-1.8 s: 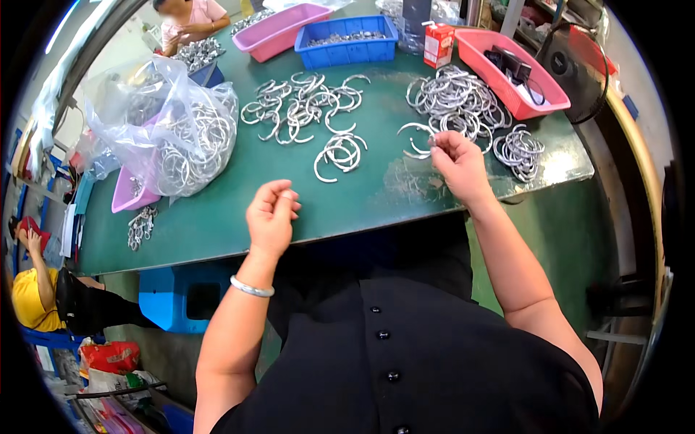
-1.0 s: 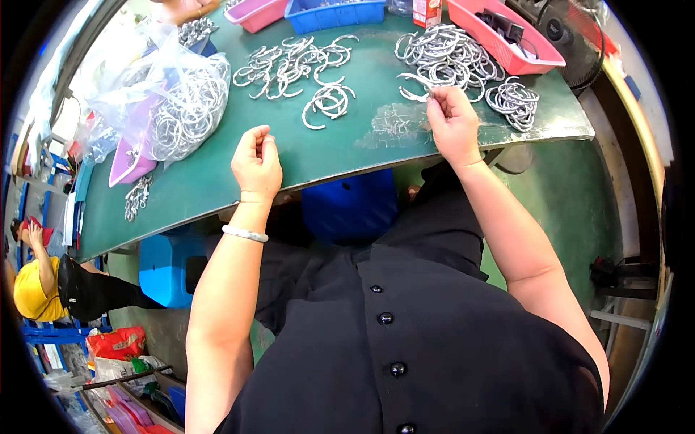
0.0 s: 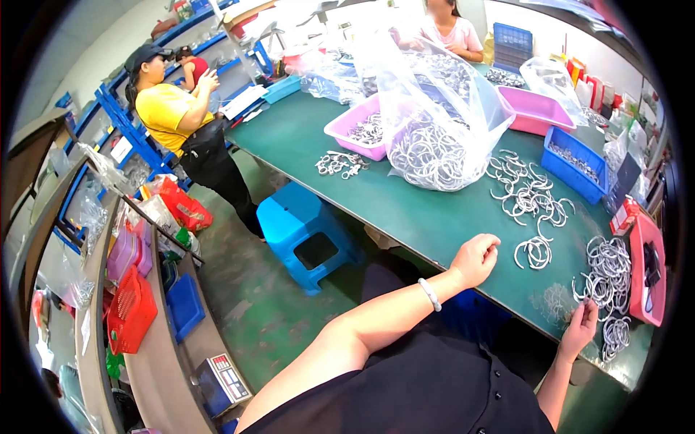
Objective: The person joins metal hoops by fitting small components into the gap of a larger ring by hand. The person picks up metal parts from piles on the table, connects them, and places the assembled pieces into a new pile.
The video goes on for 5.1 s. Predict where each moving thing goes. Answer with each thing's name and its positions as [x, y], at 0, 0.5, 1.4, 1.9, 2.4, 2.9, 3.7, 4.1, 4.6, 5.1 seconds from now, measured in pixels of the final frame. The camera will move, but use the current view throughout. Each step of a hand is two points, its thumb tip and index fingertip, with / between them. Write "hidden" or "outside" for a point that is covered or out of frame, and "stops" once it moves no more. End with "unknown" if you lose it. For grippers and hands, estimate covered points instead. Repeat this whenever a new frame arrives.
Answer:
silver hinged open hoop: [582, 290] [530, 256] [533, 229] [535, 231] [536, 230] [538, 229] [534, 230] [534, 228] [543, 233] [543, 237]
left hand: [495, 249]/[497, 241] [513, 266]/[520, 256] [522, 212]/[526, 219] [521, 214]/[529, 219] [521, 214]/[527, 219] [522, 215]/[530, 218] [523, 224]/[529, 223] [523, 226]/[530, 223] [526, 234]/[533, 223] [529, 238]/[535, 230]
right hand: [581, 306]/[584, 300] [533, 272]/[535, 268] [550, 234]/[543, 237] [554, 236]/[544, 240] [545, 243]/[542, 239] [546, 242]/[544, 241] [544, 247]/[547, 239] [546, 245]/[550, 237] [552, 240]/[553, 233] [546, 242]/[547, 236]

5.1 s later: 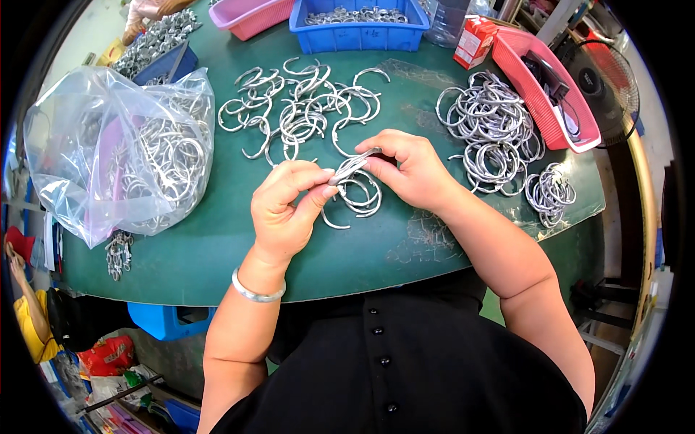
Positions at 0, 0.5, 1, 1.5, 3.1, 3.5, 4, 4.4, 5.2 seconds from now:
silver hinged open hoop: [354, 166] [350, 169] [339, 174] [336, 175] [300, 160] [303, 162] [319, 164] [324, 166] [368, 176]
left hand: [331, 188]/[329, 175] [342, 194]/[335, 188] [338, 192]/[333, 191] [326, 187]/[327, 186] [293, 163]/[308, 170] [296, 162]/[311, 170] [294, 163]/[303, 151] [297, 167]/[303, 149] [340, 195]/[342, 181]
right hand: [366, 164]/[362, 153] [362, 177]/[359, 167] [361, 176]/[354, 168] [362, 176]/[354, 173] [362, 173]/[356, 174] [363, 174]/[357, 176] [364, 164]/[354, 166] [368, 173]/[357, 167] [364, 165]/[353, 157]

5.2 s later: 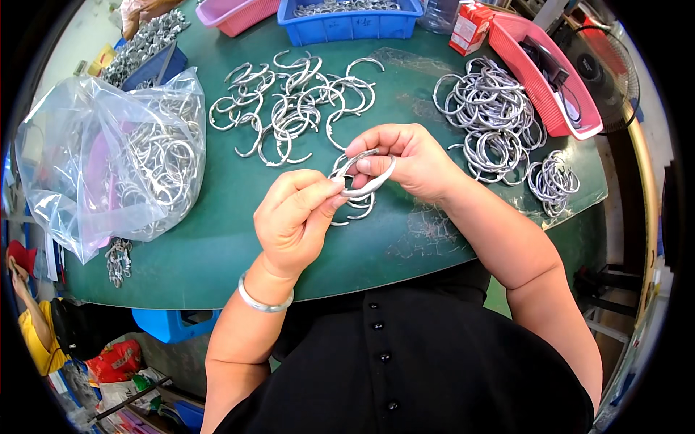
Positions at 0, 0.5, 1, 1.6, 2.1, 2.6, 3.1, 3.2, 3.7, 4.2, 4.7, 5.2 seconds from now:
silver hinged open hoop: [366, 174] [356, 171] [356, 166] [345, 165] [576, 168] hidden hidden hidden hidden hidden hidden hidden
silver hinged open hoop: hidden hidden hidden hidden hidden hidden [357, 180] [352, 175] [332, 159] [324, 161] [329, 172] [328, 170]
left hand: [337, 195]/[338, 181] [337, 198]/[332, 186] [338, 194]/[332, 184] [317, 183]/[316, 174] [319, 178]/[325, 171] [308, 169]/[313, 164] [301, 159]/[307, 155] [301, 157]/[307, 156] [299, 156]/[313, 170] [291, 160]/[305, 176] [290, 165]/[302, 185] [292, 164]/[304, 184]
right hand: [362, 162]/[349, 153] [362, 176]/[350, 169] [360, 172]/[347, 164] [361, 151]/[349, 150] [579, 153]/[574, 154] [578, 168]/[581, 164] [363, 174]/[363, 158] [350, 173]/[352, 161] [354, 161]/[344, 146] [365, 130]/[353, 114] [366, 154]/[353, 144] [364, 158]/[354, 149]

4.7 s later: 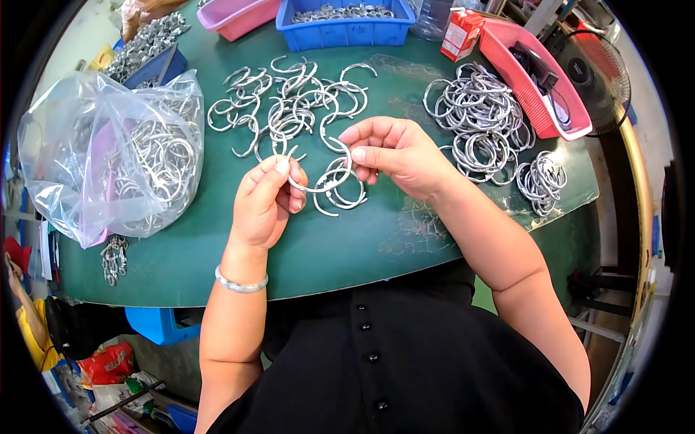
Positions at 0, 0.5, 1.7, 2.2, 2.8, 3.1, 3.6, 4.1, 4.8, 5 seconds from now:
silver hinged open hoop: hidden hidden [349, 185] [337, 180] [312, 160] [319, 159] [499, 74] hidden hidden hidden
left hand: [284, 160]/[295, 179] [286, 160]/[297, 178] [292, 161]/[302, 163] [320, 176]/[323, 179] [282, 153]/[295, 155] [290, 156]/[302, 160] [295, 160]/[308, 164] [289, 157]/[298, 160] [317, 173]/[324, 172] [316, 174]/[321, 177]
right hand: [355, 151]/[343, 142] [353, 154]/[344, 146] [355, 186]/[367, 183] [338, 171]/[348, 164] [345, 146]/[336, 138] [349, 146]/[343, 141] [516, 78]/[512, 72] [456, 101]/[455, 94] [341, 165]/[342, 161] [337, 167]/[339, 164]

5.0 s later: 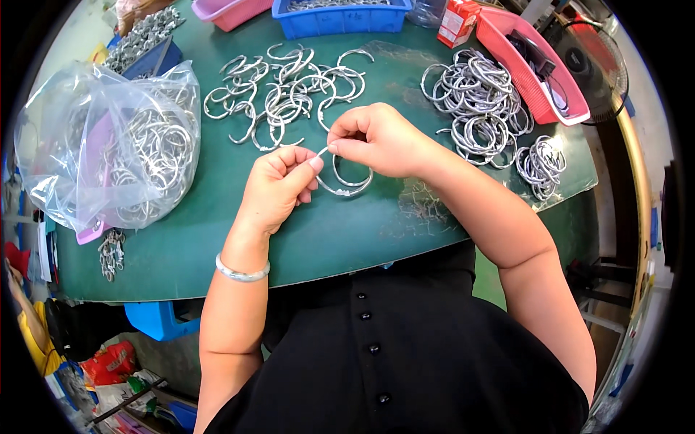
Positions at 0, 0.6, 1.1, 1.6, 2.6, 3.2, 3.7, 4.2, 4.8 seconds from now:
silver hinged open hoop: [341, 171] [335, 157] [349, 154] [506, 71] hidden hidden hidden hidden hidden
silver hinged open hoop: [354, 165] [354, 165] [354, 165] [354, 165] [348, 162] [337, 158] [318, 144] [324, 148] [322, 149]
left hand: [315, 158]/[320, 161] [304, 150]/[309, 160] [307, 150]/[315, 157] [310, 151]/[319, 156] [308, 153]/[316, 153] [315, 155]/[315, 150] [284, 139]/[293, 138] [287, 143]/[296, 146] [287, 144]/[296, 147]
right hand: [336, 150]/[337, 147] [351, 137]/[347, 138] [365, 135]/[361, 133] [521, 70]/[522, 59] [358, 187]/[360, 182] [353, 129]/[348, 124] [347, 140]/[343, 152] [353, 140]/[352, 155] [350, 159]/[349, 160]

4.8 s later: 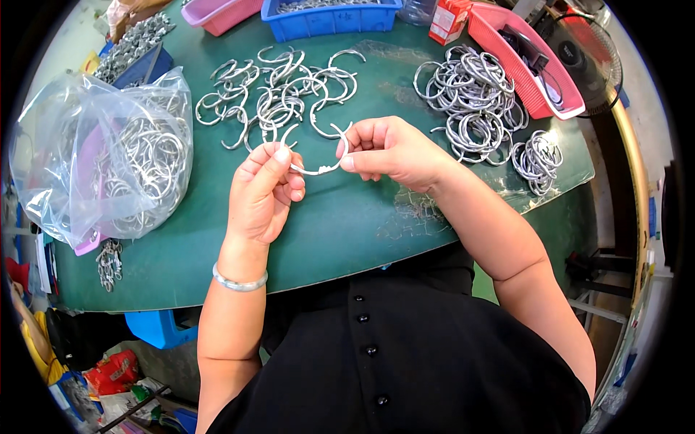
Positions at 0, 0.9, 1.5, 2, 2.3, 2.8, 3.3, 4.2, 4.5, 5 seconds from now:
silver hinged open hoop: [315, 152] [314, 160] [310, 159] [337, 153] [334, 151] [314, 152] [312, 145] [268, 172] [272, 183] hidden
silver hinged open hoop: [330, 119] [330, 119] [330, 119] [330, 119] [330, 119] [330, 119] [330, 119] [330, 119] [330, 119] [347, 125]
left hand: [280, 148]/[289, 151] [285, 151]/[301, 146] [278, 154]/[291, 139] [312, 174]/[310, 158] [311, 175]/[309, 159] [281, 149]/[290, 152] [280, 148]/[290, 152] [290, 154]/[302, 153] [294, 166]/[304, 169] unknown
right hand: [343, 161]/[343, 163] [343, 181]/[346, 170] [346, 180]/[348, 167] [350, 146]/[348, 134] [348, 148]/[346, 134] [346, 146]/[337, 153] [346, 142]/[337, 154] [351, 143]/[346, 138] [342, 153]/[337, 134] [350, 149]/[353, 139]

